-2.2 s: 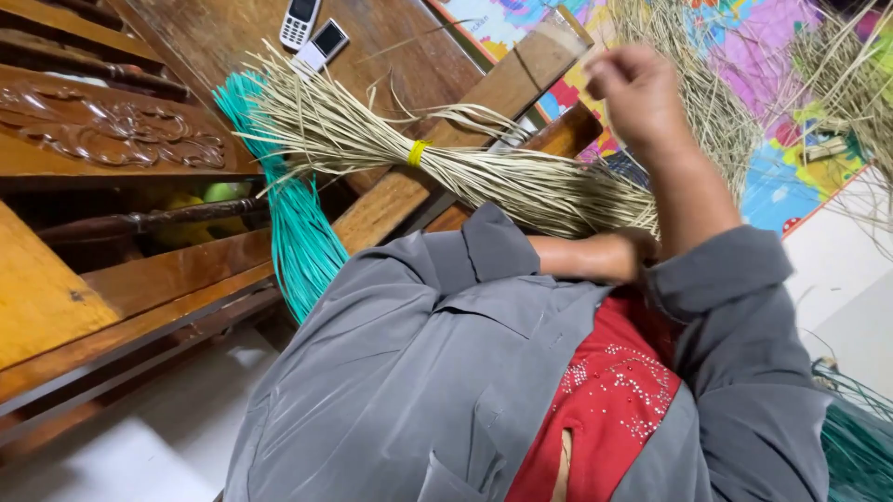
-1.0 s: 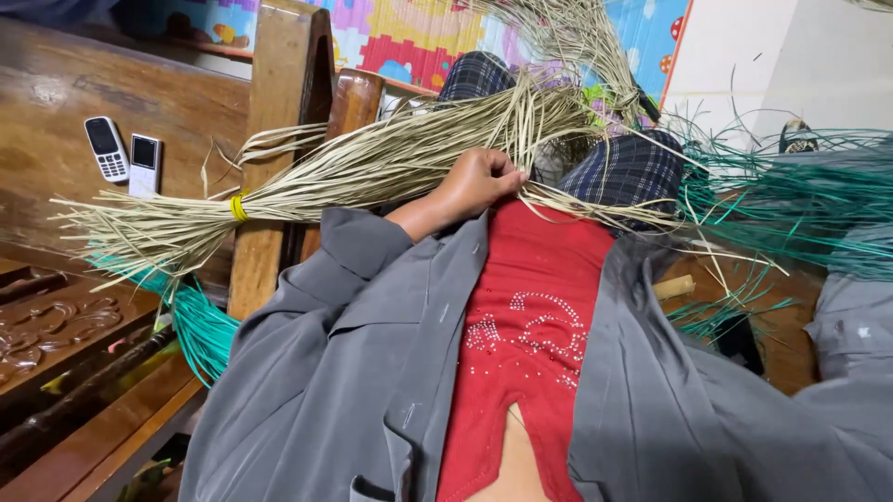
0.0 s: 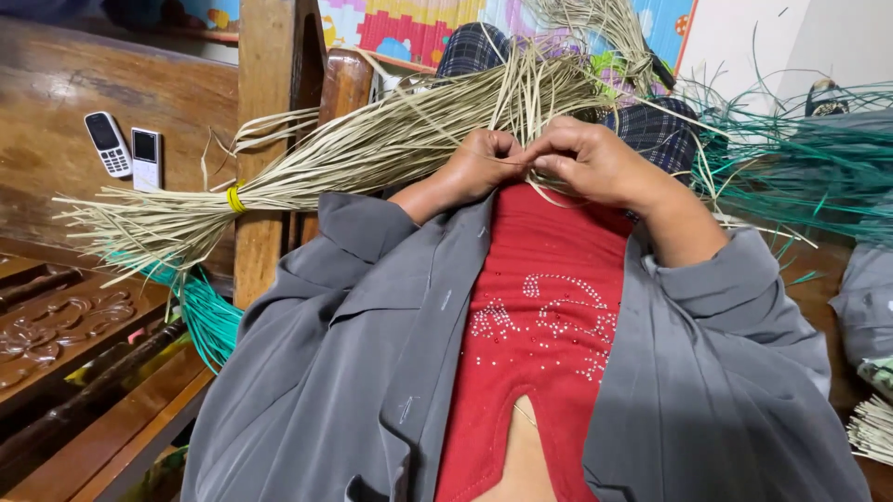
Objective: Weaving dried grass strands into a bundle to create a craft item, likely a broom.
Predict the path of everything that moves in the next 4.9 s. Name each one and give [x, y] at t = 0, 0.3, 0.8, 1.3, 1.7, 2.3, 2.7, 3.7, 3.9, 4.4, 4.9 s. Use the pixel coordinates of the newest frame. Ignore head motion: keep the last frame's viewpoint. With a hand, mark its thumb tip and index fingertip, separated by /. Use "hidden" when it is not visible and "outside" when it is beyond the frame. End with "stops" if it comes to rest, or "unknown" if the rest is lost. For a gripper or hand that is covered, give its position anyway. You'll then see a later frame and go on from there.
left hand: [532, 158]/[522, 169] [529, 164]/[521, 171] [527, 165]/[520, 172] [531, 167]/[526, 167] [528, 153]/[524, 169] [517, 148]/[519, 167] [507, 165]/[521, 166] [516, 164]/[514, 161] [520, 166]/[518, 163] [522, 169]/[519, 166] [518, 158]/[521, 166]
right hand: [537, 165]/[525, 161] [532, 169]/[530, 157] [527, 171]/[527, 159] [536, 160]/[535, 142] [534, 160]/[531, 146] [546, 159]/[540, 155] [549, 159]/[539, 157] [545, 160]/[537, 156] [542, 161]/[537, 157] [539, 163]/[536, 158] [545, 154]/[534, 144]

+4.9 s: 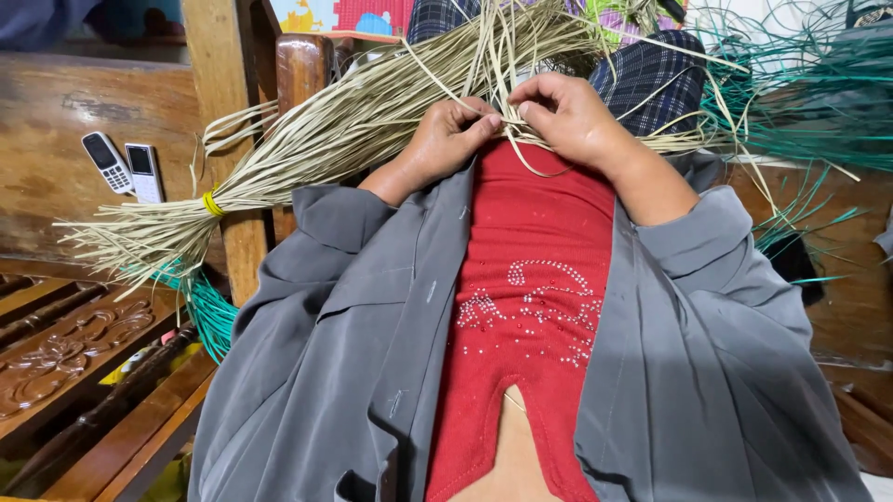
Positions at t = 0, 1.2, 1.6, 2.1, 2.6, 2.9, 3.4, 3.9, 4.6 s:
left hand: [495, 122]/[501, 129] [497, 124]/[501, 131] [496, 124]/[499, 133] [465, 128]/[467, 107] [498, 129]/[493, 127] [496, 130]/[496, 132] stops
right hand: [526, 112]/[513, 103] [512, 115]/[509, 116] [510, 126]/[513, 122] [511, 124]/[513, 124] [512, 121]/[515, 123] [516, 113]/[515, 119] [519, 121]/[513, 115] [518, 121]/[515, 114] [518, 130]/[511, 120]

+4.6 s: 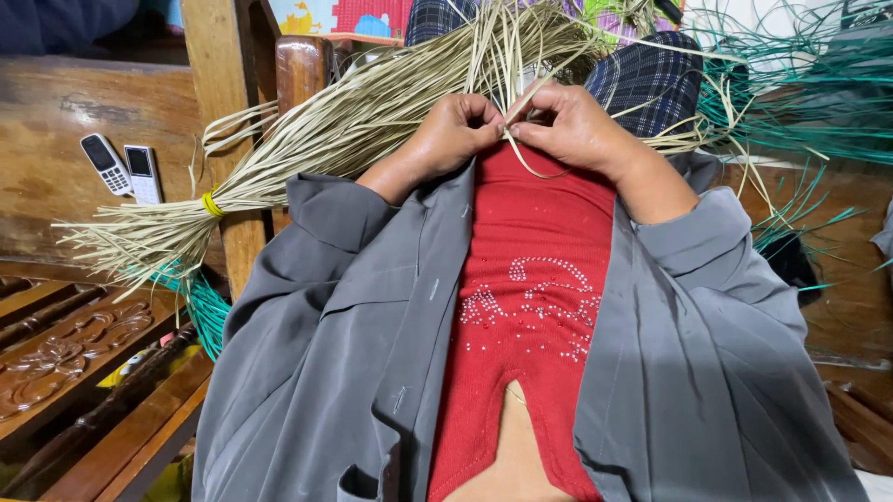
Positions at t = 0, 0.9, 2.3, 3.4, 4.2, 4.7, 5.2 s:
right hand: [517, 132]/[509, 123] [526, 134]/[506, 128] [516, 141]/[507, 136] [510, 150]/[515, 126] [529, 126]/[521, 106] [576, 123]/[568, 122] [530, 155]/[540, 149]

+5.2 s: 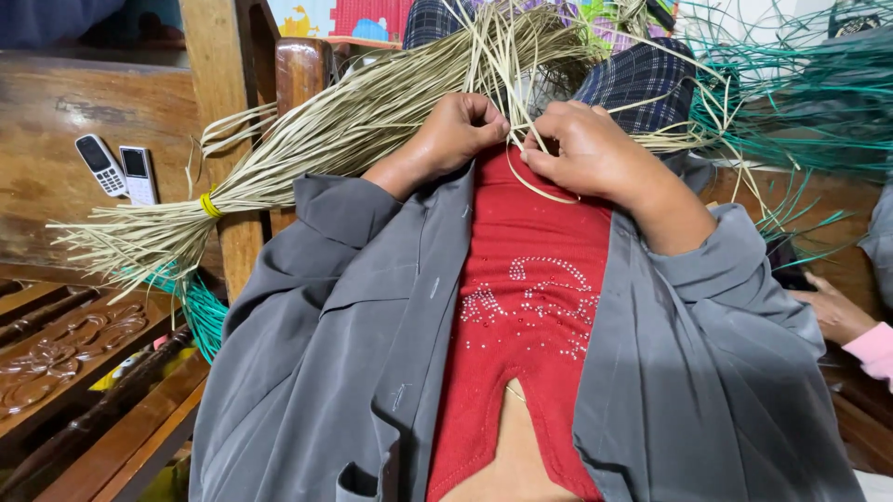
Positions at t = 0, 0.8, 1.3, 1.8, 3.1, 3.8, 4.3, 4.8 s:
right hand: [530, 156]/[539, 150] [535, 127]/[508, 120] [545, 109]/[529, 73] [525, 104]/[517, 104] [514, 98]/[516, 100] [526, 125]/[527, 130] [519, 148]/[514, 151] [552, 128]/[547, 121]

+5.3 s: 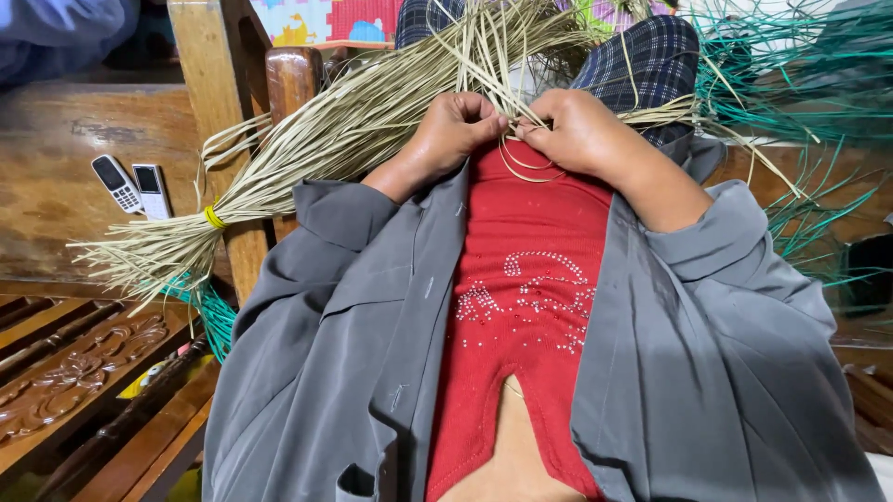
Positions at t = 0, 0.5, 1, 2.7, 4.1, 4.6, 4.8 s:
left hand: [503, 123]/[493, 134] [503, 124]/[495, 133] [503, 127]/[499, 131] [508, 126]/[497, 138] [504, 115]/[490, 125] [490, 103]/[490, 123] [483, 129]/[487, 127]
right hand: [525, 134]/[531, 134] [521, 116]/[521, 126] [530, 120]/[532, 112] unknown

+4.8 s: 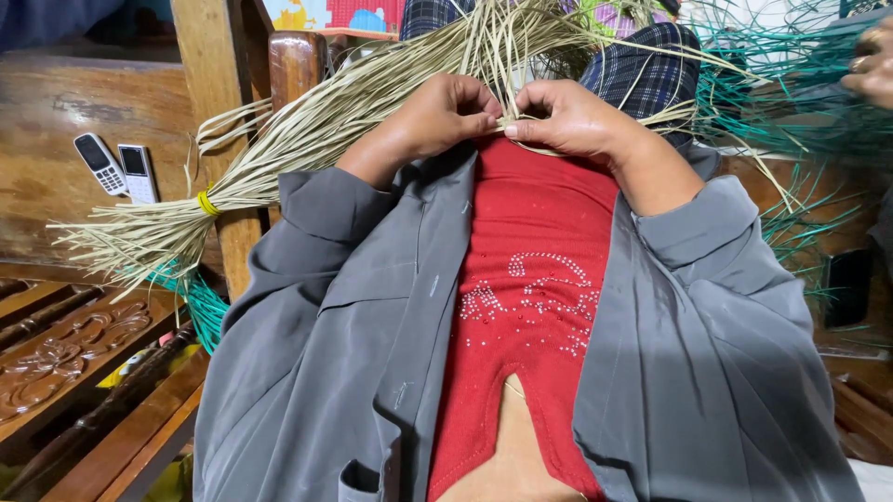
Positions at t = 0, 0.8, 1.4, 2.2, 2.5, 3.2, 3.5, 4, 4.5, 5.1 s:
left hand: [490, 124]/[494, 123] [485, 126]/[492, 122] [484, 128]/[487, 112] [489, 110]/[479, 109] [495, 111]/[490, 101] [489, 112]/[489, 102] [493, 110]/[486, 107] [492, 105]/[491, 96] [488, 112]/[490, 103] [494, 108]/[490, 99]

